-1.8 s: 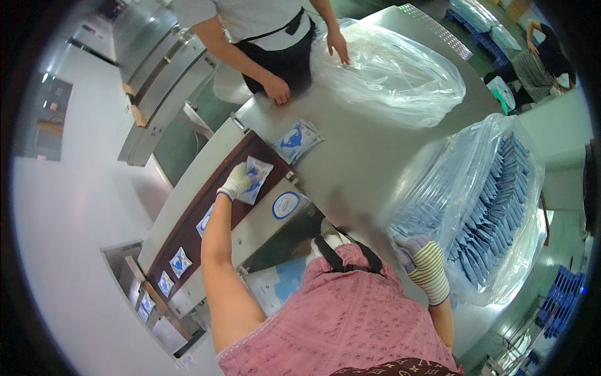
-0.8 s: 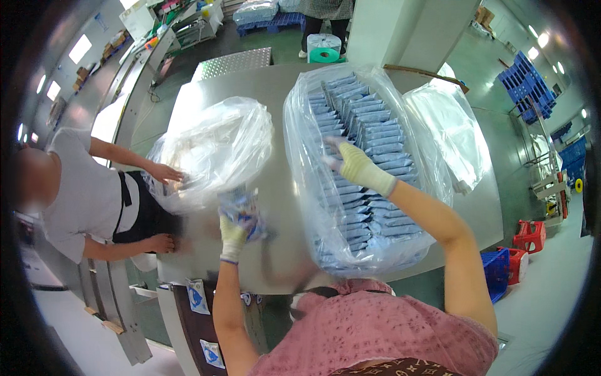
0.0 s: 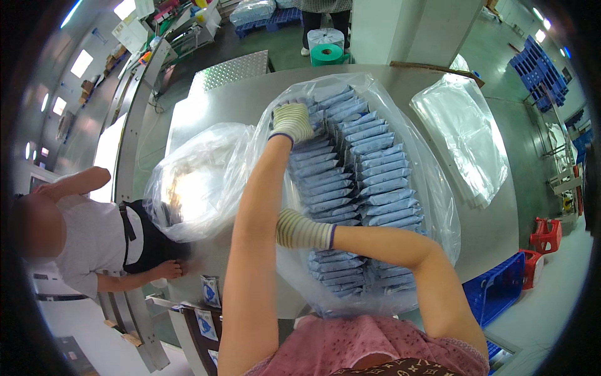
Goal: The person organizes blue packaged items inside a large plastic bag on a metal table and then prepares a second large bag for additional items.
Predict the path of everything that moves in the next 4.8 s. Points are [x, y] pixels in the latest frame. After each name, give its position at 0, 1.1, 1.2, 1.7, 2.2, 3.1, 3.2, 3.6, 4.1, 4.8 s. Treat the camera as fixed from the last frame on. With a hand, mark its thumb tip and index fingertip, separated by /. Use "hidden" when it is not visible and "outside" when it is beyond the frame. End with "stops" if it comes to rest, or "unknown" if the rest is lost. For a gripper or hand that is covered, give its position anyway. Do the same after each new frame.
bunch of blue packets: hidden outside outside [211, 372] [191, 313] [227, 270] [268, 219] [316, 146] [302, 146] hidden
left hand: [309, 126]/[297, 102] [269, 300]/[256, 289] [257, 316]/[244, 307] [231, 359]/[218, 356] [206, 293]/[197, 290] [242, 238]/[243, 216] [283, 200]/[278, 172] [330, 158]/[332, 119] [318, 188]/[310, 153] [243, 334]/[229, 327]
right hand: [269, 235]/[264, 226] [308, 347]/[293, 329] [304, 344]/[288, 330] [294, 339]/[280, 328] [291, 337]/[279, 324] [319, 346]/[308, 331] [327, 345]/[316, 328] [344, 333]/[335, 316] [355, 287]/[357, 253] [385, 225]/[393, 198]

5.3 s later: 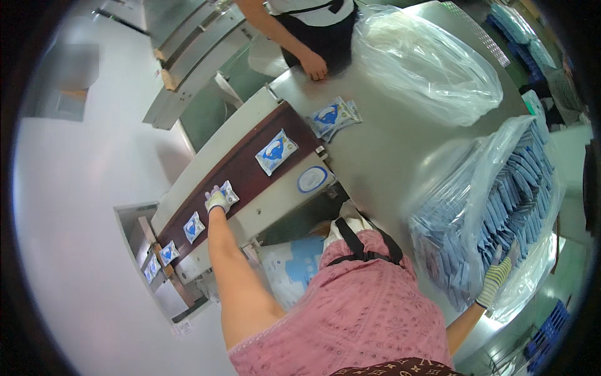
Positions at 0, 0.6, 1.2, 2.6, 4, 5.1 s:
bunch of blue packets: [226, 196] [323, 118] [376, 151] [529, 198] hidden hidden
bunch of blue packets: hidden hidden hidden hidden [233, 189] [356, 142]
left hand: [229, 200]/[217, 189] [311, 124]/[306, 109] [359, 165]/[361, 140] [499, 202]/[515, 157] [233, 190]/[226, 177] [352, 145]/[351, 130]
right hand: [501, 247]/[516, 240] [500, 252]/[514, 245] [496, 252]/[513, 247] [499, 200]/[527, 176] [508, 209]/[533, 179] [503, 212]/[531, 185]

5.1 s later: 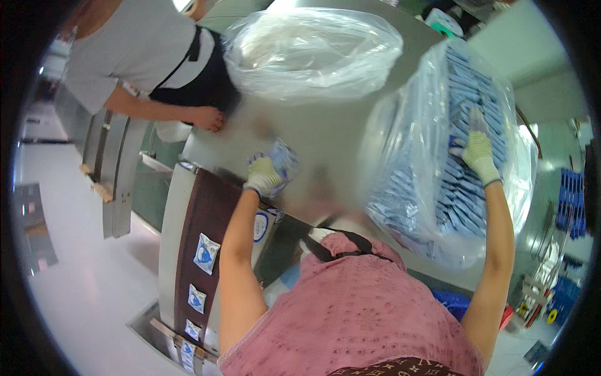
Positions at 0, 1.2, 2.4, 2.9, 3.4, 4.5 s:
bunch of blue packets: [280, 164] [454, 146] hidden hidden hidden hidden
bunch of blue packets: hidden hidden [192, 311] [200, 274] [207, 204] [425, 180]
left hand: [277, 170]/[269, 157] [446, 174]/[470, 146] [250, 230]/[242, 219] [206, 278]/[191, 268] [218, 207]/[212, 197] [378, 197]/[375, 146]
right hand: [455, 150]/[472, 109] [444, 207]/[457, 178] [458, 174]/[471, 129] unknown

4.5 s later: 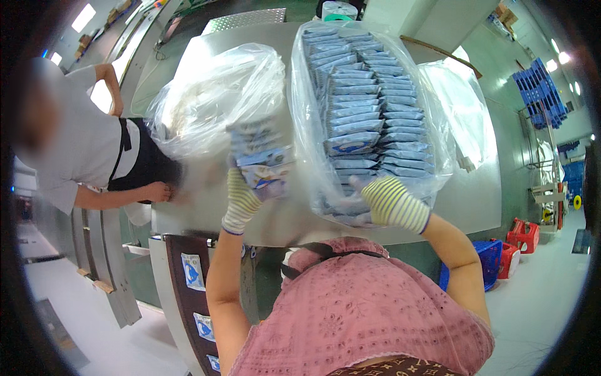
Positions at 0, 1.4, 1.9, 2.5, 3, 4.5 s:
bunch of blue packets: [259, 155] [355, 202] hidden hidden hidden hidden
bunch of blue packets: hidden hidden [200, 364] [198, 325] [173, 272] [415, 212]
left hand: [287, 190]/[267, 152] [347, 241]/[345, 231] [310, 233]/[298, 207] [209, 321]/[194, 318] [195, 266]/[187, 257] [359, 230]/[374, 178]
right hand: [359, 213]/[356, 186] [363, 188]/[362, 132] [380, 182]/[370, 129] [386, 178]/[373, 127] [385, 182]/[376, 131] [371, 264]/[365, 253]

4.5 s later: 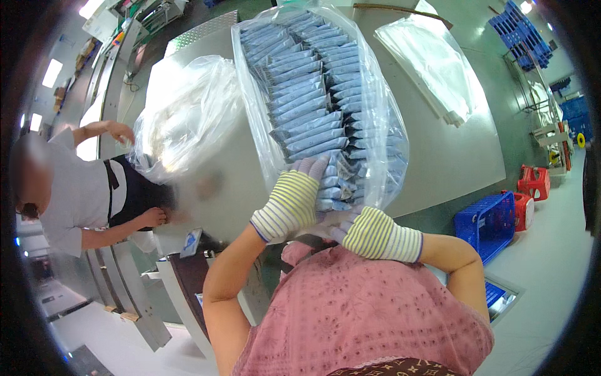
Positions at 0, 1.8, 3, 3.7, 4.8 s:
large plastic bag of blue packets: [321, 108] [316, 105] [318, 89] [304, 28] [166, 16]
left hand: [327, 209]/[328, 155] [190, 4]/[194, 4] [302, 177]/[313, 176] [307, 116]/[316, 115] [317, 186]/[318, 189]
right hand: [344, 240]/[336, 230] outside [320, 180]/[327, 171] [357, 96]/[364, 96] [443, 115]/[443, 118]

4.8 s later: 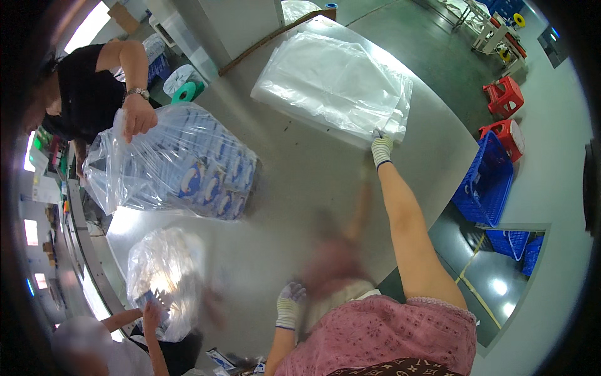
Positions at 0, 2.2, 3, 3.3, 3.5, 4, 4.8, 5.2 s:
empty clear plastic bag: [336, 85] outside outside outside outside outside outside outside
left hand: [287, 286]/[292, 283] [308, 314]/[298, 301] unknown
right hand: [373, 129]/[375, 130] [305, 311]/[304, 304] [309, 309]/[309, 308] [313, 304]/[313, 305] [314, 300]/[313, 300] [311, 311]/[315, 303] [308, 326]/[311, 331] [307, 327]/[315, 328]

